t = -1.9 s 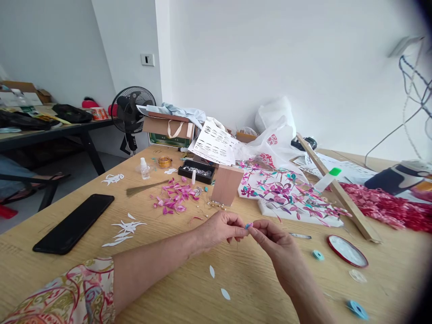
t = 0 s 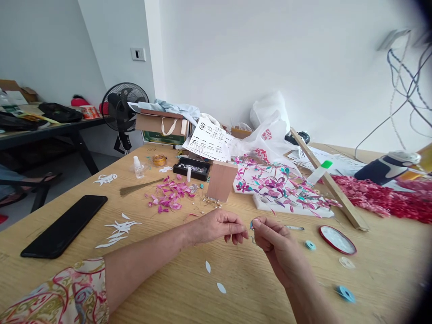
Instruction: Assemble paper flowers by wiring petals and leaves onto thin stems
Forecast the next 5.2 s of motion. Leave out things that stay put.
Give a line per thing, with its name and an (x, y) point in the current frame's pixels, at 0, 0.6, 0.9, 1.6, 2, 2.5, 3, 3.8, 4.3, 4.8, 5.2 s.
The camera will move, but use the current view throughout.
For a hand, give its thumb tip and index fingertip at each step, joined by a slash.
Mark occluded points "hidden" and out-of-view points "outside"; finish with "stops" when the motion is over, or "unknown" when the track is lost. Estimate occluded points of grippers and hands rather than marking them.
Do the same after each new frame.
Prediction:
blue and pink petal on thin wire: (252, 224) (257, 220) (257, 220) (261, 220) (261, 219) (258, 220) (250, 222) (240, 226) (240, 228) (236, 214) (229, 202)
left hand: (249, 228)/(248, 241) (246, 224)/(247, 240) (245, 224)/(247, 241) (246, 236)/(249, 242) (245, 237)/(250, 241) (240, 239)/(243, 239) (238, 232)/(244, 234) (242, 235)/(240, 231) (244, 234)/(242, 235) (241, 219)/(234, 221) (235, 207)/(229, 212)
right hand: (254, 219)/(256, 231) (259, 217)/(258, 227) (260, 217)/(259, 227) (263, 216)/(263, 224) (264, 216)/(265, 225) (260, 216)/(261, 225) (251, 219)/(253, 228) (240, 224)/(243, 233) (241, 225)/(244, 235) (243, 223)/(244, 232) (236, 224)/(237, 234)

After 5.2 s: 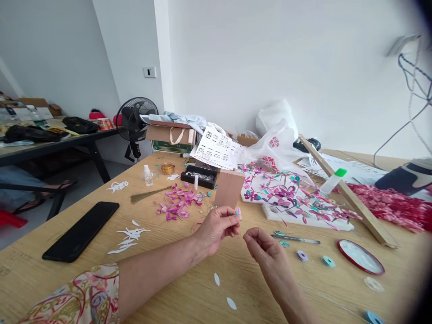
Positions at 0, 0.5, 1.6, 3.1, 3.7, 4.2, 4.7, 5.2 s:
blue and pink petal on thin wire: (238, 212) (239, 215) (245, 225) (244, 228) (247, 230) (251, 234) (253, 236) (266, 233)
left hand: (244, 217)/(237, 221) (242, 219)/(239, 225) (250, 230)/(242, 234) (249, 235)/(241, 232) (249, 235)/(248, 231) (251, 240)/(252, 235) (247, 244)/(253, 238) (232, 221)/(240, 218)
right hand: (245, 234)/(247, 245) (240, 241)/(238, 252) (261, 232)/(261, 241) (259, 233)/(260, 241) (263, 236)/(261, 235) (246, 238)/(248, 244) (254, 233)/(257, 242) (268, 230)/(269, 239)

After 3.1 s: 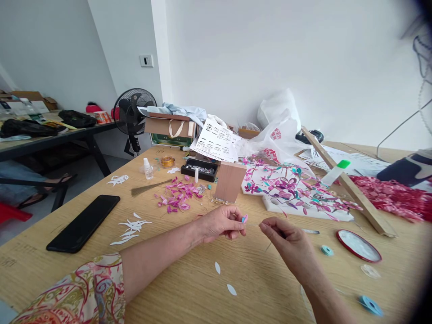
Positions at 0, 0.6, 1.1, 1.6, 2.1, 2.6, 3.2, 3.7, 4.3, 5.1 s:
blue and pink petal on thin wire: (244, 220) (248, 221) (251, 225) (254, 227) (267, 224) (261, 223) (258, 225) (254, 222) (246, 218) (240, 211)
left hand: (250, 226)/(242, 224) (250, 226)/(249, 222) (252, 231)/(253, 226) (248, 235)/(253, 229) (233, 212)/(241, 210) (259, 225)/(264, 225) (265, 230)/(260, 233) (258, 223)/(250, 225) (254, 223)/(245, 225) (248, 215)/(240, 218)
right hand: (260, 224)/(260, 232) (264, 227)/(261, 225) (247, 229)/(248, 234) (255, 224)/(257, 232) (269, 221)/(269, 230) (262, 224)/(262, 232) (260, 221)/(263, 226) (255, 224)/(256, 233) (253, 226)/(254, 234) (268, 225)/(268, 231)

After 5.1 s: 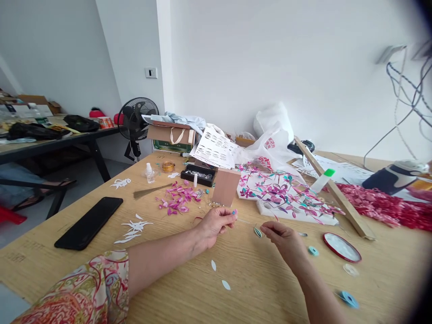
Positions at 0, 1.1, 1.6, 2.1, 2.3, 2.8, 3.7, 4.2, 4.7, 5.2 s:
blue and pink petal on thin wire: (234, 212) (221, 188) (192, 182) (221, 202) (226, 203) (234, 206) (234, 208) (233, 208) (231, 211) (229, 223)
blue thread spool: (348, 299) (348, 299) (344, 295) (352, 299) (359, 301) stops
left hand: (241, 216)/(235, 219) (226, 192)/(221, 193) (195, 192)/(193, 189) (228, 205)/(221, 211) (233, 205)/(227, 212) (242, 208)/(235, 215) (243, 211)/(236, 218) (239, 211)/(234, 217) (238, 215)/(234, 215) (236, 214)/(238, 219)
right hand: (260, 226)/(260, 233) (332, 266)/(340, 280) (350, 298)/(339, 288) (255, 250)/(249, 240) (233, 230)/(232, 224) (231, 223)/(230, 228) (236, 227)/(234, 234) (243, 225)/(239, 233) (248, 226)/(245, 234) (249, 227)/(246, 235)

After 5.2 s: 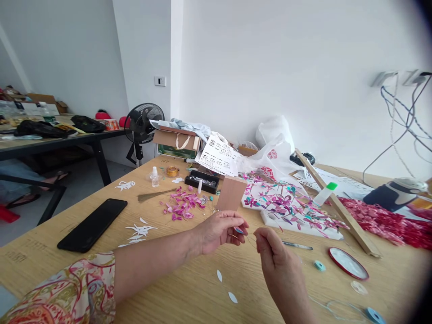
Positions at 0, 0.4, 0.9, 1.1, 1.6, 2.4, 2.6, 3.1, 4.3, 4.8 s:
blue and pink petal on thin wire: (239, 231) (244, 237) (244, 247) (244, 247) (250, 241) (256, 253) (257, 256) (260, 258) (254, 253) (253, 251)
left hand: (247, 221)/(247, 228) (249, 237)/(246, 240) (247, 248)/(247, 249) (247, 248)/(247, 248) (253, 243)/(249, 241) (263, 255)/(257, 254) (265, 260)/(259, 258) (265, 261)/(262, 261) (260, 256)/(254, 254) (257, 253)/(254, 254)
right hand: (259, 236)/(256, 244) (257, 239)/(253, 245) (255, 237)/(253, 247) (259, 233)/(253, 232) (248, 241)/(249, 250) (284, 261)/(263, 250) (286, 270)/(262, 258) (275, 265)/(266, 269) (270, 254)/(260, 246) (260, 249)/(261, 261)

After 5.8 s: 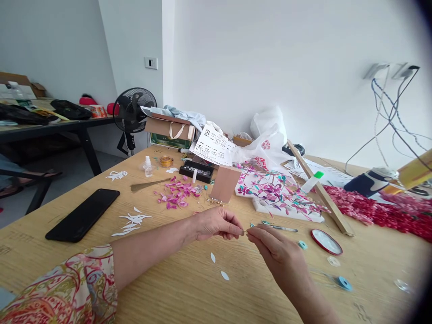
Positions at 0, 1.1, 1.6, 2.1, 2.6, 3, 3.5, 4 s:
blue and pink petal on thin wire: (243, 233) (234, 223) (236, 227) (237, 228) (236, 226) (235, 225) (239, 229) (232, 221)
left hand: (248, 236)/(243, 235) (239, 225)/(233, 224) (243, 228)/(236, 227) (244, 229)/(237, 230) (238, 228)/(239, 236) (240, 225)/(235, 226) (242, 230)/(238, 232) (237, 223)/(233, 224)
right hand: (254, 235)/(245, 236) (246, 243)/(242, 226) (246, 229)/(243, 225) (250, 233)/(240, 232) (244, 226)/(246, 236) (249, 233)/(243, 223) (247, 229)/(244, 235) (256, 230)/(255, 220)

